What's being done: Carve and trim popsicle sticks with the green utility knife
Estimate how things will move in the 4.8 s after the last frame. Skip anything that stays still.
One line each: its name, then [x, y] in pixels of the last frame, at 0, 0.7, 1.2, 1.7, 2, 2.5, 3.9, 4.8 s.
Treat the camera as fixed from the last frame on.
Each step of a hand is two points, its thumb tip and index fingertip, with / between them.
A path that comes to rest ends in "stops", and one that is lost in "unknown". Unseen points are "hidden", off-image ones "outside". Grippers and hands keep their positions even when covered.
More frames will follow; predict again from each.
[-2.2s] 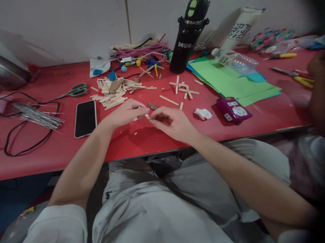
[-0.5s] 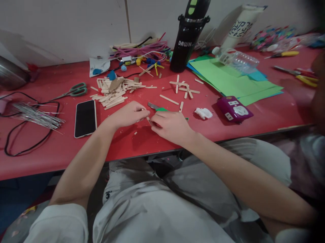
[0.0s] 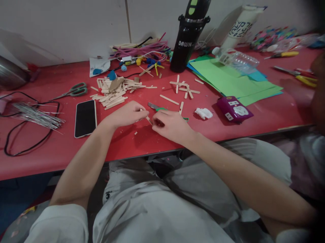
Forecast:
wooden popsicle stick: [149, 120] [150, 115] [150, 112] [151, 113] [152, 113] [152, 113] [152, 116] [151, 119]
small white glue tube: hidden [134, 117] [136, 111] [136, 111] [135, 111] [143, 119] hidden [137, 122]
right hand: [156, 123]/[154, 125] [153, 116]/[156, 124] [155, 118]/[156, 123] [157, 118]/[157, 123] [158, 117]/[158, 122] [153, 117]/[157, 123] [157, 119]/[156, 124] [154, 121]/[154, 126]

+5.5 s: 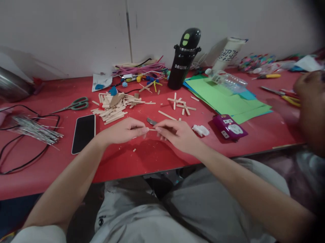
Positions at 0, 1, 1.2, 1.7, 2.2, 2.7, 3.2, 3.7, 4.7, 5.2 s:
wooden popsicle stick: [152, 130] [142, 117] [142, 118] [143, 119] stops
green utility knife: [153, 123] [164, 117] [157, 122] [155, 123] [154, 125] [154, 125] [154, 126] stops
left hand: [150, 130]/[142, 139] [137, 119]/[137, 129] [137, 120]/[137, 129] [138, 122]/[137, 130] [139, 122]/[135, 130] stops
right hand: [157, 130]/[155, 132] [165, 120]/[166, 126] [159, 123]/[159, 128] [156, 125]/[157, 130] [158, 126]/[150, 121] [159, 128]/[148, 120] [159, 128]/[146, 121] [160, 130]/[147, 122] stops

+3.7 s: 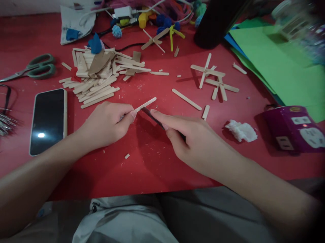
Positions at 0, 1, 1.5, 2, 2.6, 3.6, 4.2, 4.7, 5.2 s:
right hand: [171, 130]/[149, 112] [171, 130]/[149, 112] [172, 131]/[151, 111] [171, 129]/[151, 109] [172, 129]/[150, 111] [173, 132]/[150, 112] [175, 131]/[155, 109] [175, 130]/[154, 109] [174, 131]/[153, 111]

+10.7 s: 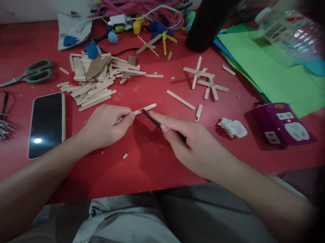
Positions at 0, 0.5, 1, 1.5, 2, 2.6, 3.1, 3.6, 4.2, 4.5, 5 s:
green utility knife: [160, 126] [160, 126] [158, 128] [160, 126] [160, 127] [159, 127] [160, 128] [160, 128] [157, 129] [161, 127] [178, 141]
small white glue tube: [120, 121] [121, 121] [121, 123] [121, 123] [121, 122] [121, 122] [121, 121] [122, 121] [121, 121] [120, 124] [118, 128]

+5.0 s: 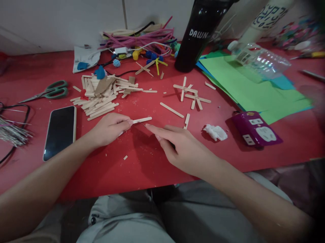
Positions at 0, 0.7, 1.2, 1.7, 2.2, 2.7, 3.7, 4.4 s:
wooden popsicle stick: [140, 120] [138, 126] [139, 125] [138, 123] [144, 124] [145, 128] [143, 130] [143, 134]
green utility knife: [169, 142] [172, 136] [174, 136] [165, 129] [156, 117] [148, 114] stops
small white glue tube: [121, 134] [117, 135] hidden hidden hidden hidden [123, 143] [122, 136]
left hand: [133, 122]/[122, 131] [134, 125]/[120, 134] [134, 123]/[120, 132] [132, 122]/[119, 131] [130, 125]/[124, 135] [133, 130]/[131, 139] [135, 129]/[131, 141] [139, 134]/[136, 142]
right hand: [163, 139]/[145, 125] [165, 133]/[140, 129] [167, 132]/[142, 128] [172, 130]/[164, 137] [163, 111]/[154, 113] [147, 126]/[143, 131] [146, 129]/[145, 135] [143, 137]/[143, 144]

